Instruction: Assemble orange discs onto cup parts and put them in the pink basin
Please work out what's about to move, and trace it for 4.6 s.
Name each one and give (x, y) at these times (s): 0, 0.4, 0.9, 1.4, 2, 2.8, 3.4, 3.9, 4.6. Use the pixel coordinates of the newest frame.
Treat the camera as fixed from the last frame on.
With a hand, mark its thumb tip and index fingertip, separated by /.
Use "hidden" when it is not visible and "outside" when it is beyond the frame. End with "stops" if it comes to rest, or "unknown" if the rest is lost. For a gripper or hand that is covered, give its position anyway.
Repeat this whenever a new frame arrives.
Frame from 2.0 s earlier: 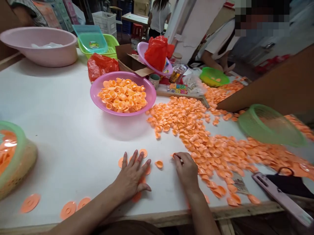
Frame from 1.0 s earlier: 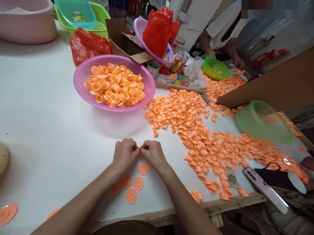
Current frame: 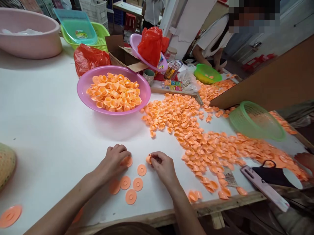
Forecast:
orange disc: (129, 161) (133, 153) (133, 149) (127, 104) hidden hidden hidden hidden hidden
orange disc: (117, 164) (117, 164) (117, 164) (117, 164) (117, 164) (117, 164) (128, 161) (130, 159) (131, 160)
orange cup part: (149, 159) (134, 153) (133, 149) (127, 104) hidden hidden hidden hidden hidden
orange cup part: (153, 134) (153, 134) (153, 134) (154, 135) (142, 169) hidden hidden hidden hidden
orange cup part: hidden hidden hidden hidden hidden (153, 127) (130, 161) (130, 160) (133, 161)
left hand: (124, 162)/(131, 159) (134, 154)/(134, 155) (130, 151)/(128, 156) (127, 107)/(127, 102) (137, 168)/(141, 170) (124, 101)/(122, 91) (129, 162)/(130, 160) (125, 161)/(125, 165) (126, 163)/(129, 164)
right hand: (152, 158)/(148, 157) (138, 152)/(136, 155) (137, 151)/(134, 155) (155, 135)/(154, 134) (145, 167)/(147, 171) (153, 126)/(154, 126) (134, 160)/(134, 161) (134, 161)/(135, 164) (137, 158)/(137, 160)

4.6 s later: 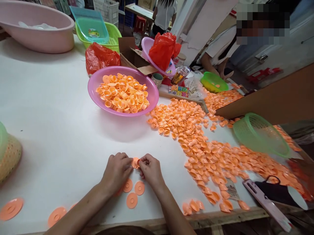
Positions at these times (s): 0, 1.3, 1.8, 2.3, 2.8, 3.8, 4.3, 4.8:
orange disc: (134, 163) (139, 170) (138, 132) hidden hidden hidden hidden hidden
orange disc: (119, 191) (119, 191) (119, 191) (117, 189) (130, 157) (132, 155) hidden hidden
orange disc: (128, 185) (128, 185) (128, 185) (128, 185) (128, 185) (128, 185) (128, 185) (133, 171)
orange cup part: (137, 164) (140, 175) (139, 133) hidden hidden hidden hidden hidden
orange cup part: hidden hidden hidden (169, 134) (138, 157) (132, 155) hidden hidden
orange cup part: hidden hidden hidden hidden (172, 137) (172, 137) (160, 155) (135, 172)
left hand: (129, 165)/(132, 167) (140, 179)/(142, 168) (140, 133)/(139, 128) (111, 191)/(121, 184) (129, 159)/(132, 153) (129, 151)/(129, 154) (132, 155)/(133, 154) (134, 171)/(135, 171)
right hand: (140, 162)/(141, 164) (146, 175)/(142, 168) (150, 151)/(150, 144) (169, 134)/(170, 133) (142, 155)/(141, 157) (146, 146)/(145, 149) (162, 153)/(161, 152) (140, 169)/(139, 173)

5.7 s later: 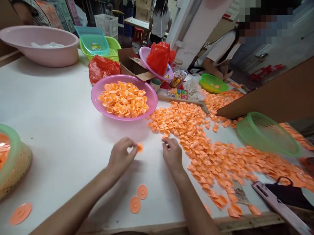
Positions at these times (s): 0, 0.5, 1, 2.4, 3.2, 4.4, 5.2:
orange disc: (142, 192) (143, 193) (145, 181) (144, 158) (129, 118) hidden hidden
orange cup part: (165, 137) (153, 180) (148, 184) (143, 159) (129, 119) hidden hidden
orange cup part: hidden hidden hidden hidden (162, 144) (136, 201) hidden
left hand: (135, 146)/(136, 149) (142, 187)/(147, 184) (143, 181)/(144, 182) (142, 156)/(140, 158) (125, 120)/(126, 117) (133, 203)/(129, 212) (69, 181)/(59, 160)
right hand: (163, 145)/(159, 142) (156, 177)/(156, 178) (150, 180)/(151, 184) (168, 139)/(166, 135) (163, 143)/(162, 139) (138, 208)/(139, 214) (157, 147)/(158, 145)

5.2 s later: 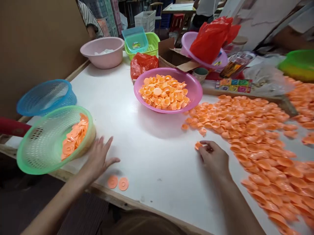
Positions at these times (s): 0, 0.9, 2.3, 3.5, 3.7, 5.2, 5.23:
orange disc: hidden (176, 161) (176, 101) hidden hidden hidden hidden
orange disc: (112, 181) (112, 181) (112, 181) (166, 157) (170, 125) hidden hidden
orange disc: (124, 184) (124, 184) (124, 184) (124, 184) (124, 184) (181, 175) (181, 175)
orange cup part: (198, 146) (206, 161) (171, 104) hidden hidden hidden hidden
orange cup part: hidden hidden (188, 126) (171, 157) (173, 124) hidden hidden
orange cup part: hidden hidden hidden hidden (208, 130) (184, 174) (185, 174)
left hand: (118, 154)/(113, 137) (176, 145)/(178, 141) (170, 101)/(169, 102) (169, 157)/(165, 163) (168, 122)/(165, 127) (181, 173)/(182, 179) (181, 173)/(182, 179)
right hand: (200, 146)/(200, 144) (207, 157)/(206, 160) (187, 126)/(186, 124) (175, 157)/(173, 159) (206, 132)/(205, 129) (186, 175)/(190, 183) (186, 175)/(190, 182)

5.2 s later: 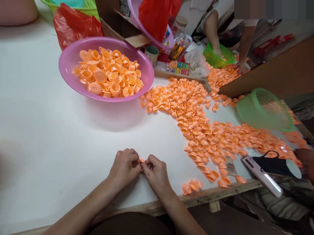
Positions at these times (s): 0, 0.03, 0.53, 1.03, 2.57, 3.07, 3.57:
green basket of orange discs: outside outside outside outside hidden hidden (24, 187)
orange disc: (141, 161) (142, 160) (141, 166) (134, 183) hidden hidden hidden
orange cup part: (142, 162) (142, 161) (140, 166) (135, 180) hidden hidden hidden
left hand: (139, 162)/(140, 168) (139, 162)/(140, 168) (142, 167)/(144, 160) (136, 186)/(139, 170) unknown
right hand: (144, 162)/(147, 168) (144, 162)/(147, 168) (144, 165)/(143, 169) (140, 178)/(136, 175) (140, 148)/(135, 148) (136, 154)/(129, 152) (135, 154)/(129, 154)

